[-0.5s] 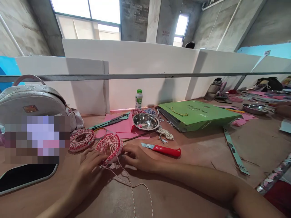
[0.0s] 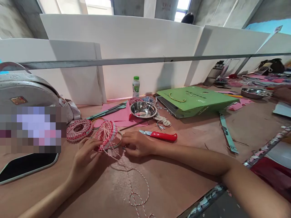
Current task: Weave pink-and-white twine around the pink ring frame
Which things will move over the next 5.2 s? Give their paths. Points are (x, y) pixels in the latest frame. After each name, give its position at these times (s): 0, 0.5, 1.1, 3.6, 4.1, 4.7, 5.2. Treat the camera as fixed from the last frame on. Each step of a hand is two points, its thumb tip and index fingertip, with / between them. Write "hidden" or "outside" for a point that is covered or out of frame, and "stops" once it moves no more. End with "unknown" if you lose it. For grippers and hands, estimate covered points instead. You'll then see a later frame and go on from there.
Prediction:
pink-and-white twine: (130, 173) (122, 179) (134, 170) (109, 156) (114, 162) (120, 170) (128, 161)
right hand: (126, 150)/(125, 150) (119, 153)/(116, 153) (126, 139)/(125, 138) (119, 146)/(120, 148) unknown

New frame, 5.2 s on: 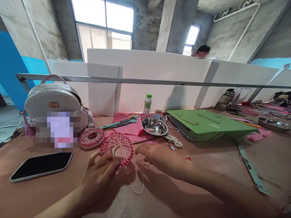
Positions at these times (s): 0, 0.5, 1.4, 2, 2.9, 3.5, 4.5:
pink woven ring frame: (117, 150) (119, 151) (125, 160) (128, 162) (127, 161) stops
pink-and-white twine: (139, 180) (143, 171) (145, 171) (148, 167) stops
left hand: (117, 165)/(122, 163) (120, 172)/(123, 170) (122, 184)/(128, 177) (122, 187)/(129, 178) (124, 187)/(129, 177) (126, 188)/(129, 177) (126, 188)/(131, 176)
right hand: (145, 159)/(135, 156) (145, 145)/(140, 144) (142, 139)/(138, 141) (141, 145)/(136, 145) stops

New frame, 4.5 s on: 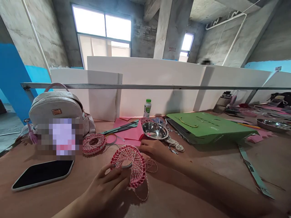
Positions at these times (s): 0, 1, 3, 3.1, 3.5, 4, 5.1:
pink woven ring frame: (129, 165) (128, 164) (119, 156) (119, 156) (118, 157) (118, 158) (120, 159)
pink-and-white twine: (149, 171) (148, 171) hidden hidden (142, 189) (125, 191) (130, 194)
left hand: (129, 194)/(133, 181) (127, 191)/(132, 181) (123, 172)/(124, 170) (122, 172)/(124, 170) (124, 172)/(124, 170) (119, 172)/(123, 171) (124, 179)/(128, 179)

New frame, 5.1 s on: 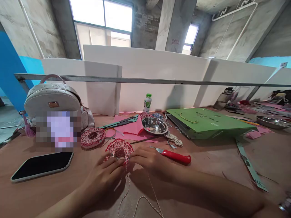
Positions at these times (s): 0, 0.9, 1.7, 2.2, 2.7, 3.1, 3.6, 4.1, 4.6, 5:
pink woven ring frame: (119, 153) (125, 154) (122, 150) (123, 150) (123, 150) (122, 149) (122, 149) (122, 151) (117, 146) (121, 149)
pink-and-white twine: (129, 187) (128, 190) (132, 183) (138, 183) (138, 183) (137, 184) (138, 188) (136, 192) (128, 196) (121, 193)
left hand: (123, 172)/(127, 172) (127, 180)/(129, 181) (115, 162)/(118, 154) (116, 160)/(123, 152) (116, 162)/(119, 154) (114, 164)/(117, 156) (116, 167)/(116, 161) (116, 165)/(116, 161) (112, 162)/(114, 159) (117, 165)/(117, 162)
right hand: (134, 162)/(129, 164) (129, 169)/(125, 174) (140, 144)/(137, 148) (127, 164)/(124, 165) (128, 168)/(126, 165) (127, 171)/(125, 164) (129, 171)/(127, 163) (129, 168)/(128, 167) (137, 155)/(137, 156) (130, 171)/(123, 167)

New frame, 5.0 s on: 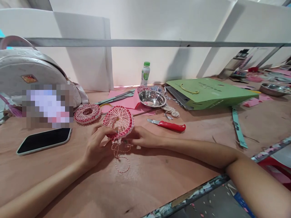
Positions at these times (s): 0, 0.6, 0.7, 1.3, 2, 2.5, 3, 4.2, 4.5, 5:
pink woven ring frame: (118, 122) (118, 121) (118, 121) (117, 120) (118, 121) (120, 129) (117, 127) (122, 133) stops
pink-and-white twine: (121, 157) (119, 154) (118, 154) (116, 140) (129, 142) (132, 145) (133, 144) (135, 123) stops
left hand: (115, 136)/(115, 134) (114, 134)/(115, 131) (114, 134)/(115, 131) (114, 134)/(115, 130) (115, 135)/(117, 132) (123, 143)/(122, 141) (120, 139)/(120, 143) (124, 147)/(127, 142) stops
right hand: (128, 141)/(122, 138) (129, 137)/(127, 137) (128, 135)/(127, 136) (128, 138)/(126, 138) (129, 140)/(132, 144) (135, 143)/(136, 149) (135, 143)/(137, 148) (135, 124)/(132, 124) (136, 126)/(134, 126) (136, 124)/(134, 125)

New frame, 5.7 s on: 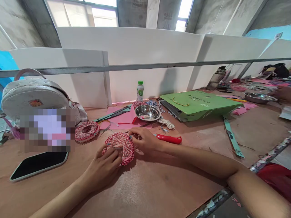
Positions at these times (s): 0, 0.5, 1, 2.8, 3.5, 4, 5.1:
pink woven ring frame: (119, 148) (108, 140) (108, 138) (113, 142) (115, 144) stops
pink-and-white twine: (132, 137) (131, 139) (135, 136) hidden (140, 152) stops
left hand: (120, 162)/(122, 162) (112, 153)/(111, 157) (113, 150)/(112, 155) (115, 154)/(116, 157) (115, 156)/(119, 156) stops
right hand: (131, 139)/(129, 140) (139, 134)/(129, 120) (139, 129)/(135, 120) unknown

